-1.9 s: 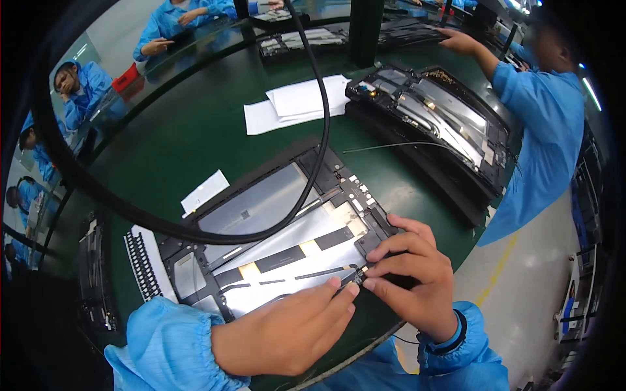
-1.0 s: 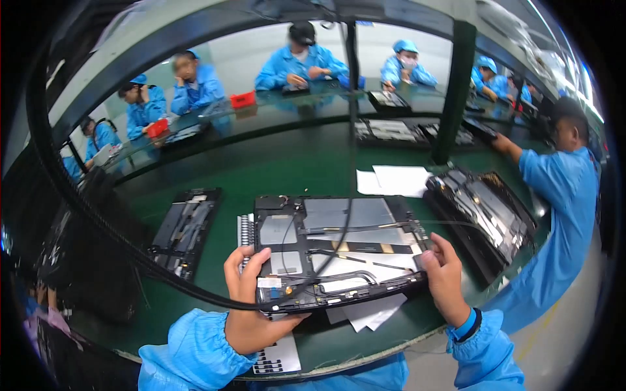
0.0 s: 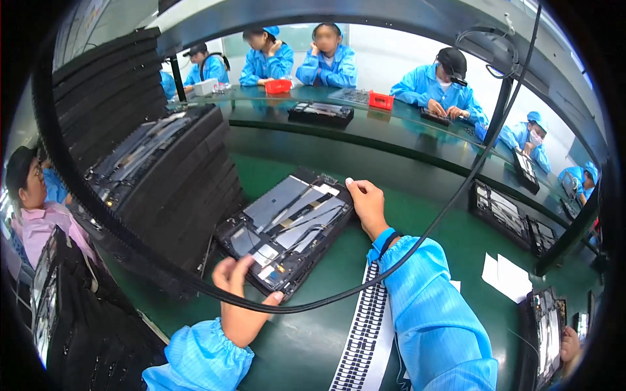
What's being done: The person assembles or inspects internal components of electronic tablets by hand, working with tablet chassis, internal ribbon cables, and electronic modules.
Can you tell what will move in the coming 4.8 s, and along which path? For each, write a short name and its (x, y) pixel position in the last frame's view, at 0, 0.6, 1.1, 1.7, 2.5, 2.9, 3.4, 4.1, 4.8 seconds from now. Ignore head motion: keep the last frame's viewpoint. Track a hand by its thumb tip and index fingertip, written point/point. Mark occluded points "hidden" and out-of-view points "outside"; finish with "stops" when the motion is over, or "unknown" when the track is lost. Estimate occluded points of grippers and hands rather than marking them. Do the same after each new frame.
black tablet chassis with silver interior: (286, 233) (300, 233) (295, 227) stops
black tablet chassis with silver interior: (501, 210) (501, 210) (501, 210) (501, 210) (469, 188) (469, 291) (445, 346) (445, 346) (451, 334)
white strip of black stickers: (367, 332) (367, 332) (367, 332) (376, 347) (388, 359) (388, 359) (358, 353) (355, 354) (368, 317)
pile of white backing sheets: (454, 344) (454, 344) (454, 344) (429, 347) (416, 358) stops
left hand: (276, 299)/(248, 259) (250, 253)/(239, 223) (259, 233)/(248, 210) (384, 377)/(403, 343) (448, 181)/(426, 163) (377, 339)/(393, 306) (360, 323)/(369, 307) (358, 320)/(370, 302) outside
right hand: (347, 179)/(349, 184) (360, 181)/(373, 184) (308, 217)/(336, 215) (421, 383)/(439, 348) (512, 206)/(506, 210) (537, 306)/(529, 301) (434, 313)/(438, 310) (433, 314)/(438, 313) (444, 390)/(449, 385)

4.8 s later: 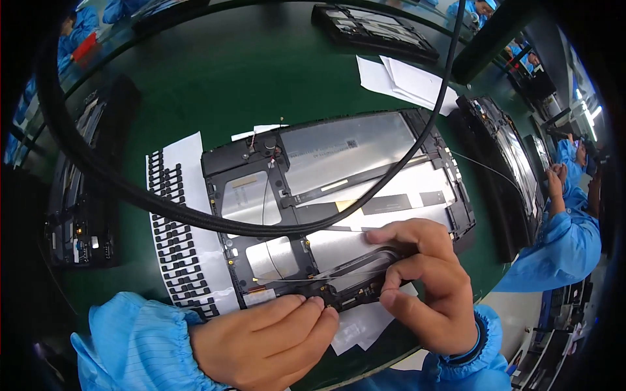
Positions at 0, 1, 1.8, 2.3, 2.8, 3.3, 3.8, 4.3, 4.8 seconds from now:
black tablet chassis with silver interior: (333, 205) (325, 208) (344, 195) (344, 195) (345, 196) (362, 191) (367, 185) (370, 182) (373, 198)
white strip of black stickers: (186, 235) (186, 235) (216, 270) (208, 277) (212, 259) stops
left hand: (302, 336)/(326, 326) (327, 339)/(342, 317) (210, 251)/(196, 203) (191, 247)/(182, 209) (375, 320)/(398, 296) (372, 325)/(396, 298) (423, 297)/(426, 274) (427, 284)/(431, 259) (375, 224)/(409, 201)
right hand: (389, 299)/(393, 290) (390, 301)/(389, 290) (205, 173)/(211, 162) (200, 267)/(209, 255) (452, 253)/(454, 251) (446, 267)/(447, 260) (450, 258)/(452, 252) (444, 255)/(449, 243) (468, 264)/(476, 257)

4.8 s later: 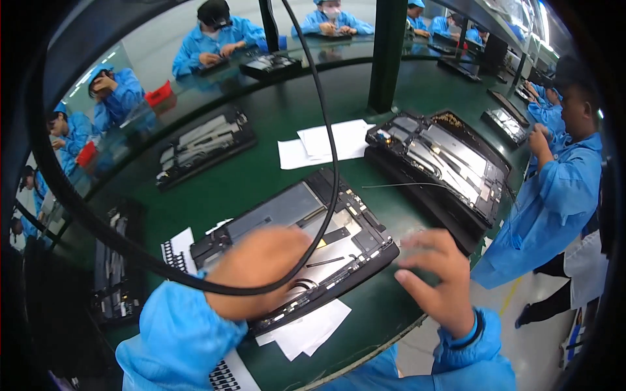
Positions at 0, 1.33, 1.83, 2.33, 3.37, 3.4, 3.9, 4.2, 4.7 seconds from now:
black tablet chassis with silver interior: (298, 249) (108, 269) (116, 262) (111, 265) (101, 274) stops
black tablet chassis with silver interior: (203, 145) (203, 145) (203, 145) (153, 173) (276, 227) (277, 233) (211, 255) stops
white strip of black stickers: (196, 303) (196, 303) (196, 303) (196, 303) (196, 303) (202, 320) (214, 311) (215, 311) (178, 286)
left hand: (291, 269)/(309, 245) (81, 242)/(91, 257) (85, 245)/(85, 244) (130, 174)/(122, 184) (191, 337)/(178, 312) (205, 353)/(193, 330) (192, 297)/(182, 277) (201, 299)/(189, 279) (193, 311)/(187, 289)
right hand: (401, 277)/(407, 268) (115, 256)/(117, 226) (124, 257)/(135, 226) (192, 151)/(210, 150) (359, 170)/(347, 177) (359, 179)/(348, 186) (198, 255)/(199, 249) (183, 250)/(192, 245) (301, 255)/(307, 258)

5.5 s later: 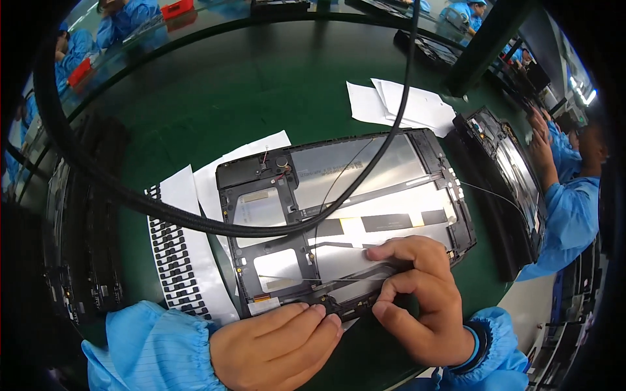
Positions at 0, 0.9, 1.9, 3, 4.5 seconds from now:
black tablet chassis with silver interior: (340, 220) (343, 221) (340, 222) (363, 210) (364, 206)
white strip of black stickers: (186, 254) (186, 254) (186, 254) (236, 315) (238, 283)
left hand: (311, 346)/(330, 331) (324, 339)/(341, 325) (320, 341)/(342, 322) (213, 283)/(202, 247) (384, 332)/(405, 303)
right hand: (383, 309)/(389, 302) (386, 308)/(395, 299) (390, 295)/(394, 293) (174, 217)/(185, 203) (441, 275)/(447, 267)

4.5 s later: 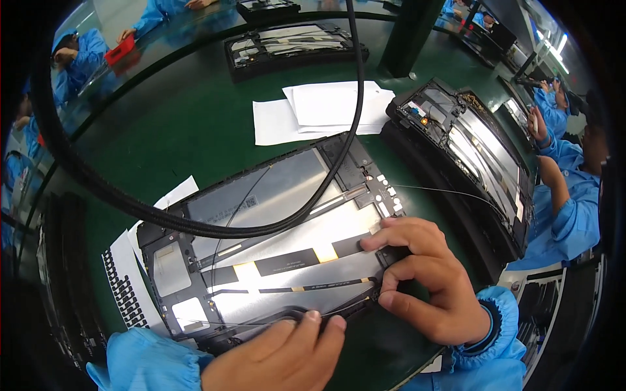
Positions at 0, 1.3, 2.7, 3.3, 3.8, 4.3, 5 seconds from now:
black tablet chassis with silver interior: (274, 244) (278, 243) (97, 209) (65, 269) (65, 271) (70, 271) (53, 274)
left hand: (313, 370)/(331, 343) (337, 347)/(358, 310) unknown
right hand: (384, 303)/(391, 294) (389, 304)/(394, 296) (125, 356)/(128, 145) (57, 285)/(66, 244) (47, 295)/(57, 243) (59, 271)/(72, 227) (42, 271)/(55, 218)

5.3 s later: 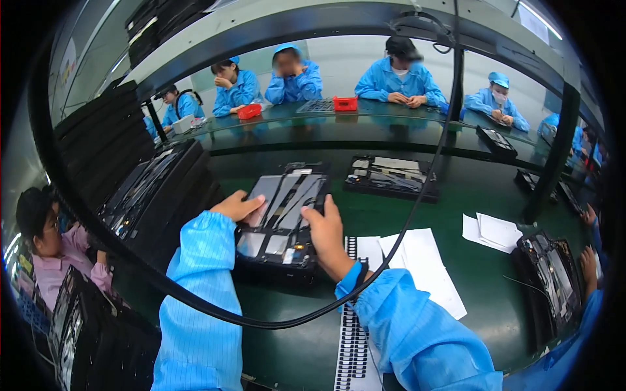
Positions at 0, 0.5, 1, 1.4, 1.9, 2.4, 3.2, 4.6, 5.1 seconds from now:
black tablet chassis with silver interior: (391, 177) (391, 177) (384, 175) (366, 179) (403, 169) (465, 210) (437, 281) stops
white strip of black stickers: (358, 318) (358, 318) (358, 318) (358, 318) (358, 318) (358, 318) (366, 318) (356, 278) (356, 278)
left hand: (266, 196)/(244, 194) (248, 204)/(244, 191) (364, 173)/(363, 165) (347, 170)/(324, 168) (369, 164)/(346, 170) (398, 265)/(393, 229) (361, 319)/(363, 290) (413, 349)/(429, 334) (410, 343)/(425, 333)
right hand: (303, 207)/(324, 195) (334, 300)/(342, 282) outside (436, 202)/(438, 206) (442, 166)/(443, 173) (527, 213)/(518, 210) (443, 285)/(441, 276) (469, 318)/(471, 315) (449, 328)/(454, 323)

